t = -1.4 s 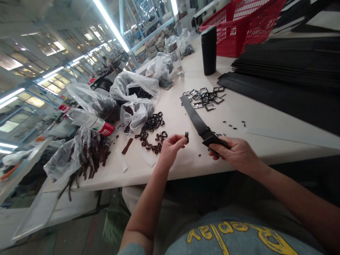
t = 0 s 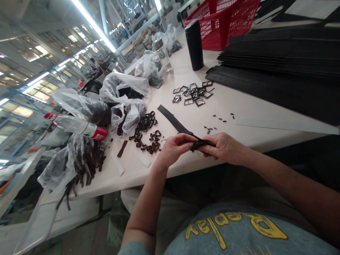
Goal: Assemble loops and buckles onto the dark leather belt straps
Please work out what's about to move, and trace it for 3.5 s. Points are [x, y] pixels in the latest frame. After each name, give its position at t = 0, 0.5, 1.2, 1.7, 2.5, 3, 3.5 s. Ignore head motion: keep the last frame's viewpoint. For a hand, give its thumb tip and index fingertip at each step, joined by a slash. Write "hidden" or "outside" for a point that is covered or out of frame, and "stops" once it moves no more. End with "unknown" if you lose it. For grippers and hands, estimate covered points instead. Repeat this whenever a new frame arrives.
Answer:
dark leather strap with buckle: [186, 132] [186, 132] [190, 129] [192, 128] [194, 126] [186, 130] [166, 137]
small dark leather loop: [194, 146] [195, 142] [202, 141] [204, 139] [202, 133] hidden hidden
left hand: [198, 144]/[197, 141] [194, 139]/[194, 136] [201, 142]/[199, 138] [202, 143]/[199, 138] [194, 132]/[191, 133] [192, 125]/[200, 125] [204, 136]/[205, 131]
right hand: [196, 148]/[203, 154] [196, 145]/[203, 152] [202, 147]/[202, 149] [201, 145]/[203, 145] [205, 138]/[206, 143] [199, 140]/[201, 143] [200, 141]/[202, 144]

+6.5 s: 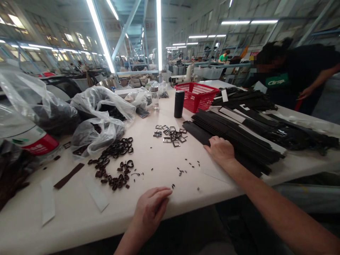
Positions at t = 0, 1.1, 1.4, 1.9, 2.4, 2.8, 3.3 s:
dark leather strap with slot: [215, 145] [218, 151] [191, 203] [183, 228] [179, 226] [177, 225] [171, 216]
long translucent white strip: [222, 177] [222, 177] [222, 177] [231, 181] [220, 176] [186, 114] [172, 124]
left hand: [166, 199]/[172, 193] [168, 199]/[173, 193] [147, 188]/[149, 173] [155, 211]/[156, 205] [170, 218]/[171, 213] [169, 216]/[170, 211] [150, 213]/[149, 206]
right hand: [206, 145]/[211, 144] [212, 145]/[210, 143] [204, 203]/[204, 205] [229, 182]/[228, 175] [223, 176]/[226, 179] [189, 118]/[188, 111] [165, 223]/[161, 206]

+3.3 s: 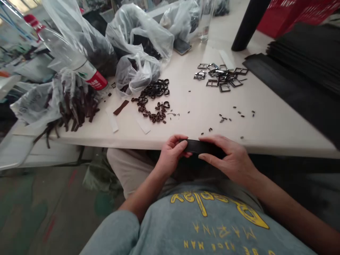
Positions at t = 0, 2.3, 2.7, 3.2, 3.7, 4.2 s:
dark leather strap with slot: [208, 149] [251, 132] [234, 132] [229, 145] [236, 146] [228, 147]
small dark leather loop: hidden [176, 98] [203, 121] [206, 136] [219, 136] [222, 142]
left hand: [188, 141]/[186, 138] [175, 101]/[175, 103] [204, 115]/[198, 123] [208, 127]/[209, 131] [221, 131]/[226, 129] [231, 146]/[228, 134]
right hand: [201, 152]/[199, 140] [243, 130]/[244, 132] [230, 131]/[230, 132] [223, 145]/[220, 145] [230, 145]/[225, 144] [224, 147]/[223, 143]

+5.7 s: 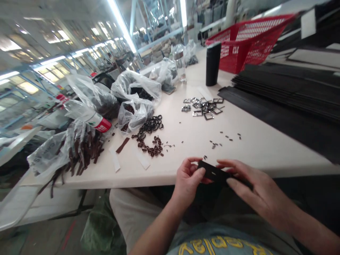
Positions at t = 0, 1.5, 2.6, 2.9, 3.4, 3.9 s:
dark leather strap with slot: [223, 177] hidden [246, 156] [244, 155] [233, 163] [222, 169]
square metal buckle: hidden hidden [190, 132] [188, 131] [195, 144] [199, 149]
left hand: [207, 166]/[201, 160] [166, 124]/[167, 123] [188, 136]/[188, 135] [186, 134]/[186, 135] [194, 139]/[189, 141] [199, 147]/[194, 150]

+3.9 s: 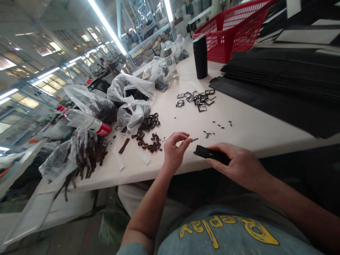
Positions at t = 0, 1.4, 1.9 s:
dark leather strap with slot: [215, 156] [206, 154] [205, 155]
square metal buckle: [193, 140] [206, 156] [205, 157]
left hand: [192, 139]/[189, 142] [203, 150]/[197, 148] [202, 150]/[189, 143]
right hand: [208, 158]/[206, 151] [209, 159]/[203, 160] [206, 160]/[206, 163]

